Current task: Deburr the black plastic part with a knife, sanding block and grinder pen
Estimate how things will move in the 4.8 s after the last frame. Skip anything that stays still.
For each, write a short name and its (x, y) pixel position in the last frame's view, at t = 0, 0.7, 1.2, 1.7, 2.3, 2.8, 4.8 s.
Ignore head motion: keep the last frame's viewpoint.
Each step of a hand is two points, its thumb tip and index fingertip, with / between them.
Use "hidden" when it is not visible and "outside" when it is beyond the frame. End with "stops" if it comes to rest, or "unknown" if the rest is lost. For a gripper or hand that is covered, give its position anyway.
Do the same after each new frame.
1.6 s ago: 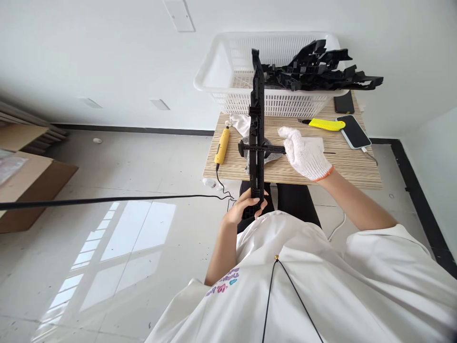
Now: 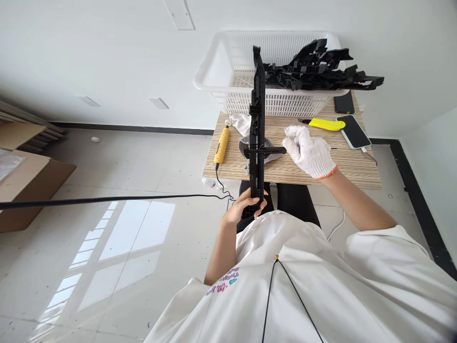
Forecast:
long black plastic part: (258, 130) (257, 128) (256, 126) (247, 111) (245, 113) (242, 111) (259, 103)
black caliper: (276, 150) (276, 149) (291, 131) (283, 143) (270, 153) (268, 156) (258, 140)
left hand: (258, 199)/(265, 195) (257, 204)/(265, 192) (263, 201)/(266, 180) (258, 174)/(254, 161) (252, 177)/(242, 168) (249, 175)/(239, 172) unknown
right hand: (287, 140)/(292, 131) (286, 139)/(290, 131) (301, 124)/(304, 130) (290, 136)/(292, 140) (278, 144)/(277, 140) (273, 145)/(280, 144) (257, 154)/(264, 161)

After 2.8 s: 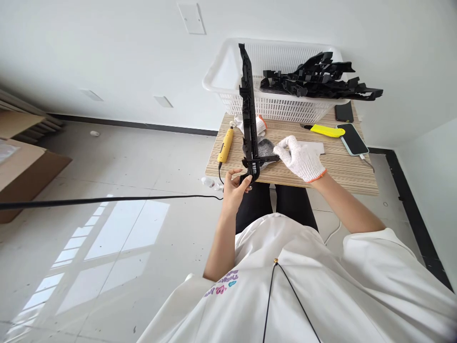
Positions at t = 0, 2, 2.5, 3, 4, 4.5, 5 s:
long black plastic part: (248, 113) (265, 107) (265, 107) stops
black caliper: (271, 158) (262, 142) (262, 143) (275, 144) (280, 152) stops
right hand: (277, 147)/(283, 147) (261, 155)/(266, 163) (261, 155)/(264, 161) (285, 137)/(286, 159) (288, 141)/(290, 141) (289, 143)/(287, 145) (286, 144)/(289, 147)

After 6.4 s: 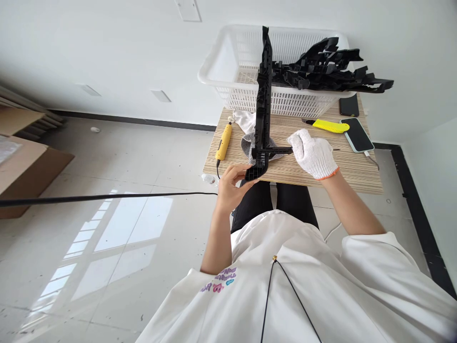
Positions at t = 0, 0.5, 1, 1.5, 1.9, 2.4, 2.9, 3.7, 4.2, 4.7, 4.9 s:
black caliper: (283, 150) (282, 150) (279, 151) (281, 151) (281, 152) (281, 151) (281, 152) (282, 151) (282, 151) (292, 140) (296, 136)
left hand: (258, 181)/(252, 167) (258, 181)/(251, 167) (257, 181)/(252, 167) (258, 180)/(252, 167) (257, 180)/(252, 167) (257, 181)/(252, 167) (258, 180)/(251, 166) (258, 181)/(252, 166) (257, 181)/(251, 166) (255, 180)/(246, 172) (252, 176)/(240, 173)

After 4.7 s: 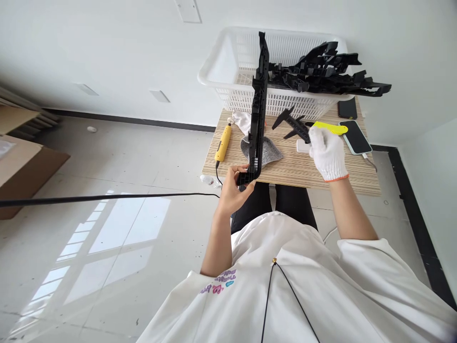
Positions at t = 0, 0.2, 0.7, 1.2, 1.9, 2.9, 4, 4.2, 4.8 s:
long black plastic part: (259, 110) (259, 111) (259, 114) (265, 116) (250, 100) (258, 85) (259, 89) (258, 90) (258, 94)
black caliper: (292, 142) (296, 139) (286, 153) (287, 145) stops
yellow utility knife: (329, 128) (329, 128) (329, 128) (322, 126) (322, 137) (286, 156) (282, 155) (277, 164) (280, 160)
white sanding block: (303, 146) (307, 146) (313, 146) stops
left hand: (255, 182)/(245, 173) (252, 178)/(239, 174) (253, 176)/(250, 166) (249, 174)/(251, 169) (254, 163)/(246, 161) (266, 163)/(258, 153) (267, 167)/(259, 151) (268, 167)/(259, 151) (264, 162)/(260, 151)

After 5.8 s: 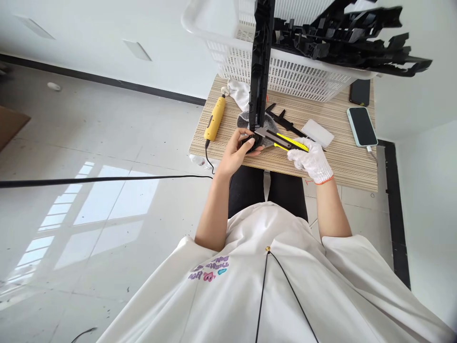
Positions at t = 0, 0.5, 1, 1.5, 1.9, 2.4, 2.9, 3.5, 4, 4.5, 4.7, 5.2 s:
long black plastic part: (261, 65) (239, 82) (238, 86) (241, 89) (236, 94) (240, 95) (241, 99) (243, 102) (242, 108) (240, 111) (244, 114) (239, 120)
yellow utility knife: (286, 141) (289, 144) (287, 145) (281, 150) (281, 149) (278, 156) (279, 156) (283, 149) (280, 157) (282, 151) (283, 151) (279, 160)
right hand: (288, 151)/(288, 143) (289, 154)/(290, 144) (285, 156)/(285, 146) (282, 160)/(280, 148) (281, 162)/(279, 149) (280, 163)/(277, 150) (282, 163)/(279, 150) (282, 163)/(280, 150) (283, 164)/(280, 151) (283, 163)/(280, 151) (283, 162)/(280, 151) (282, 166)/(278, 154)

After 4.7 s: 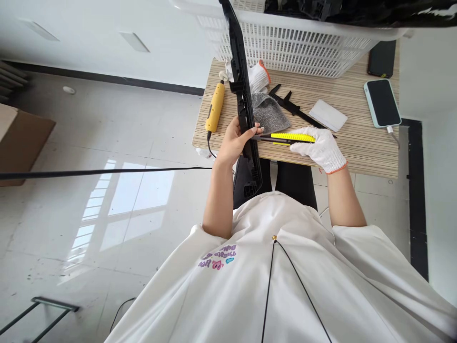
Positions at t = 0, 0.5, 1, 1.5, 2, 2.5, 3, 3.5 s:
long black plastic part: (243, 99) (239, 107) (240, 118) stops
yellow utility knife: (288, 138) (284, 149) (286, 144) (286, 146) (285, 147) (287, 136) (287, 138) (284, 142)
left hand: (260, 126)/(252, 120) (255, 120)/(249, 120) (254, 123)/(246, 119) (259, 129)/(250, 123) (254, 124)/(249, 122) (253, 122)/(249, 121) stops

